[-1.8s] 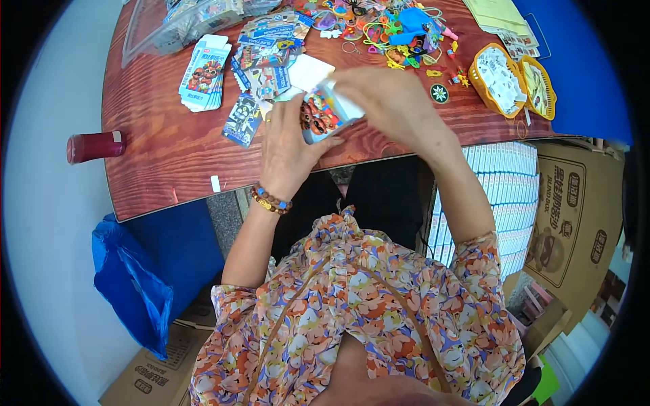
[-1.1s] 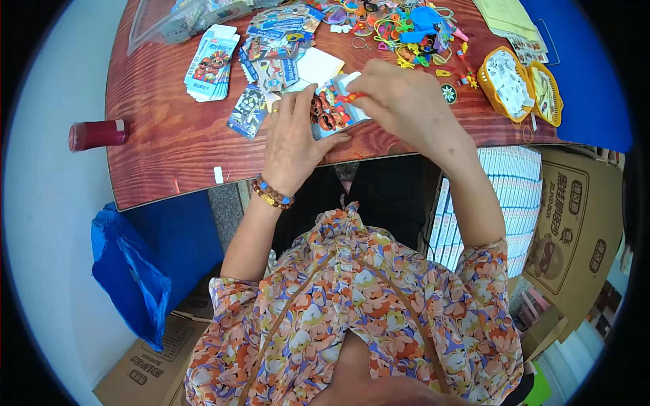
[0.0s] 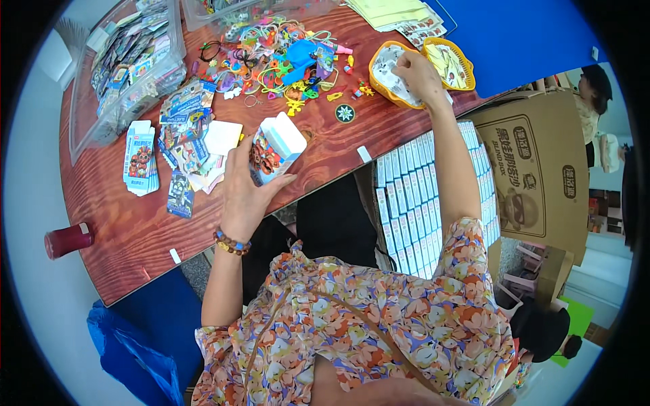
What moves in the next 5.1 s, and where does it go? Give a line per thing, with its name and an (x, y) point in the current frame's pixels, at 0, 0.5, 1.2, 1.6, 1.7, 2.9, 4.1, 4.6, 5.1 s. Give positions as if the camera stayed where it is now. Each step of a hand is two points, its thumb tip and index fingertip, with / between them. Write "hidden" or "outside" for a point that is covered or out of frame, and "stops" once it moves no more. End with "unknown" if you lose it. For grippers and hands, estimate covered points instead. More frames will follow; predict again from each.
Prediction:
blue cartoon-printed box: (272, 151) (296, 143) (316, 118) (315, 115) (314, 118) (288, 132) (280, 128) (271, 123) (277, 151)
small white packet: hidden (411, 64) (328, 96) hidden hidden hidden hidden hidden hidden
left hand: (290, 179)/(250, 137) (310, 172)/(275, 127) (325, 147)/(293, 108) (319, 144)/(290, 104) (319, 146)/(291, 106) (305, 158)/(267, 121) (298, 153)/(257, 121) (297, 139)/(250, 120) (267, 160)/(244, 132)
right hand: (398, 66)/(404, 66) (408, 64)/(411, 64) (337, 103)/(340, 103) (348, 100)/(345, 94) (350, 112)/(341, 105) (442, 50)/(446, 52) (300, 105)/(294, 92) (289, 136)/(287, 112) (297, 131)/(285, 118)

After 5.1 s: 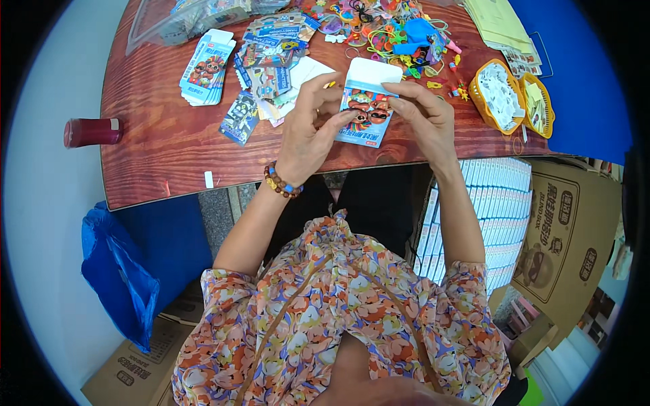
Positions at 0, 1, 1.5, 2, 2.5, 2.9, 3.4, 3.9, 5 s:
blue cartoon-printed box: (367, 112) (358, 142) (358, 149) (358, 153) (364, 153) (374, 156) (371, 179) (461, 311) hidden
left hand: (354, 117)/(340, 79) (348, 139)/(342, 110) (351, 143)/(335, 112) (353, 148)/(339, 115) (354, 144)/(357, 112) (363, 147)/(368, 124) (361, 166)/(367, 147) (421, 219)/(440, 198) (224, 65)/(187, 53)
right hand: (394, 102)/(386, 84) (382, 118)/(369, 105) (376, 126)/(365, 118) (380, 136)/(365, 125) (392, 145)/(383, 123) (392, 140)/(382, 125) (389, 176)/(392, 151) (469, 304)/(473, 301) (479, 237)/(481, 225)

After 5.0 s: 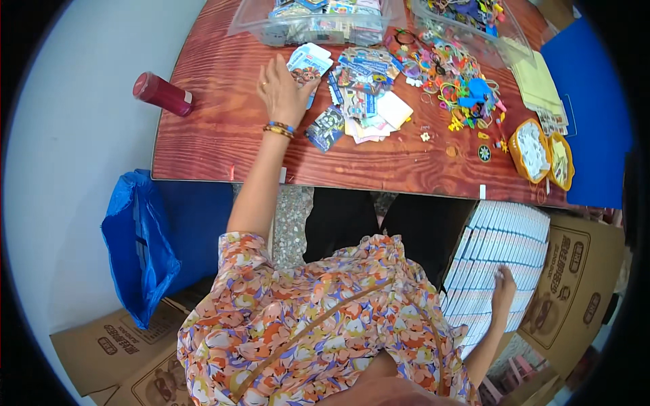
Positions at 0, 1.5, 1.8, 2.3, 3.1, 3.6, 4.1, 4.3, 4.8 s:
blue cartoon-printed box: (306, 73) (396, 152) (398, 155) (406, 160) (409, 170) (407, 171) (413, 171) (412, 176) (414, 171)
left hand: (318, 78)/(289, 56) (393, 153)/(384, 126) (391, 158)/(388, 117) (400, 162)/(400, 131) (403, 173)/(396, 132) (402, 175)/(398, 132) (407, 174)/(409, 136) (408, 176)/(411, 140) (408, 169)/(412, 138)
right hand: (497, 279)/(500, 269) (416, 142)/(412, 132) (417, 143)/(413, 138) (435, 128)/(428, 120) (426, 146)/(417, 137) (427, 150)/(418, 140) (428, 163)/(424, 141) (426, 166)/(420, 150) (431, 160)/(426, 145)

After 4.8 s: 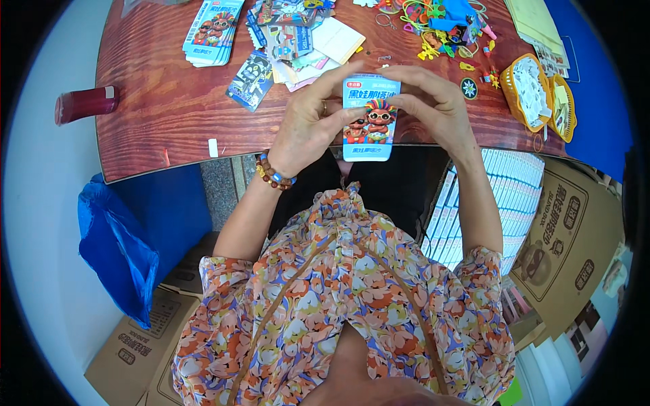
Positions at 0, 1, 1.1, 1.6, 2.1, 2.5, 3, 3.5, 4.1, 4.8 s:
blue cartoon-printed box: (370, 118) (279, 58) (287, 69) (313, 64) (354, 72) (352, 63) (360, 75) (392, 66) (380, 75) (354, 60)
white notepad: (337, 40) (340, 39) (339, 41) (403, 39) (379, 68) hidden hidden hidden hidden hidden
blue plastic toy: (454, 13) (454, 13) (454, 13) (454, 13) (454, 13) (454, 13) (447, 13) (444, 46) (386, 58) hidden
left hand: (362, 115)/(364, 74) (314, 86)/(255, 45) (318, 93)/(263, 52) (325, 93)/(289, 44) (349, 101)/(330, 36) (352, 96)/(324, 40) (361, 109)/(340, 46) (381, 101)/(367, 42) (372, 102)/(366, 46) (354, 95)/(330, 39)
right hand: (393, 100)/(383, 81) (340, 46)/(365, 31) (343, 49)/(370, 38) (429, 31)/(428, 27) (391, 42)/(387, 26) (409, 81)/(380, 61) (466, 17)/(470, 10) (452, 46)/(447, 35) (405, 67)/(399, 43) (445, 21)/(436, 13)

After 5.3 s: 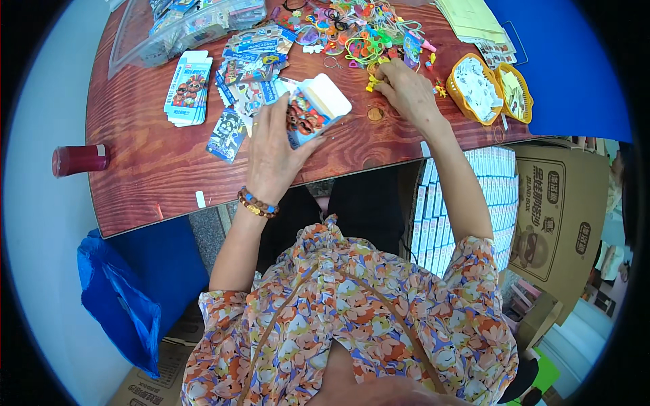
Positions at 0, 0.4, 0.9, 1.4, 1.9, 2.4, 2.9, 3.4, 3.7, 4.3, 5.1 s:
blue cartoon-printed box: (313, 111) (319, 111) (330, 114) (351, 118) (348, 113) (351, 115) (369, 119) (369, 120) (369, 121) (374, 123) (383, 125)
round black star-patterned disc: (418, 105) (418, 105) (418, 106) (370, 110) hidden hidden hidden hidden hidden hidden hidden
yellow cord bracelet: (378, 73) (392, 67) (391, 96) stops
left hand: (318, 140)/(287, 95) (323, 142)/(295, 94) (330, 143)/(305, 93) (350, 145)/(332, 95) (348, 140)/(330, 88) (351, 143)/(333, 87) (364, 146)/(353, 89) (365, 150)/(354, 92) (364, 150)/(353, 92) (366, 151)/(358, 94) (375, 151)/(370, 94)
right hand: (380, 79)/(384, 77) (400, 60)/(397, 62) (420, 109)/(430, 99) (385, 105)/(384, 101) (443, 84)/(436, 70) (474, 81)/(477, 82) (491, 77)/(490, 80) (477, 89)/(479, 88) (484, 88)/(484, 89) (487, 82)/(484, 81) (483, 79)/(480, 82)

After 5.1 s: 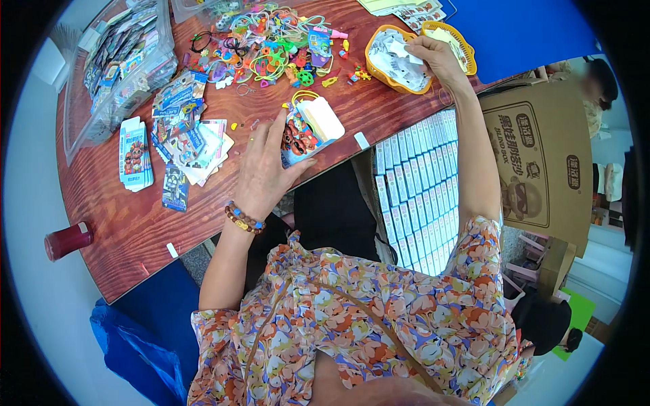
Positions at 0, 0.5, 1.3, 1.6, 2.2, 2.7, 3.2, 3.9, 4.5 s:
blue cartoon-printed box: (306, 133) (321, 108) (302, 108) (288, 122) (295, 111) (278, 116) (284, 112) (268, 115) (268, 157)
small white packet: (400, 49) (351, 79) hidden hidden hidden hidden hidden hidden hidden
small white packet: (415, 59) (385, 87) (397, 44) hidden hidden hidden hidden hidden hidden
pale yellow paper slip: hidden hidden hidden (439, 41) (367, 54) (275, 106) (284, 96) (270, 98) (259, 130)
left hand: (308, 161)/(282, 109) (322, 136)/(295, 89) (308, 134)/(276, 89) (300, 146)/(268, 100) (304, 139)/(268, 94) (296, 143)/(250, 102) (300, 135)/(254, 96) (282, 135)/(239, 106) (258, 156)/(250, 134)
right hand: (406, 46)/(405, 50) (365, 68)/(363, 72) (391, 42)/(390, 40) (441, 34)/(443, 33) (393, 52)/(389, 52) (300, 103)/(289, 89) (298, 115)/(288, 99) (287, 120)/(281, 98) (286, 130)/(274, 116)

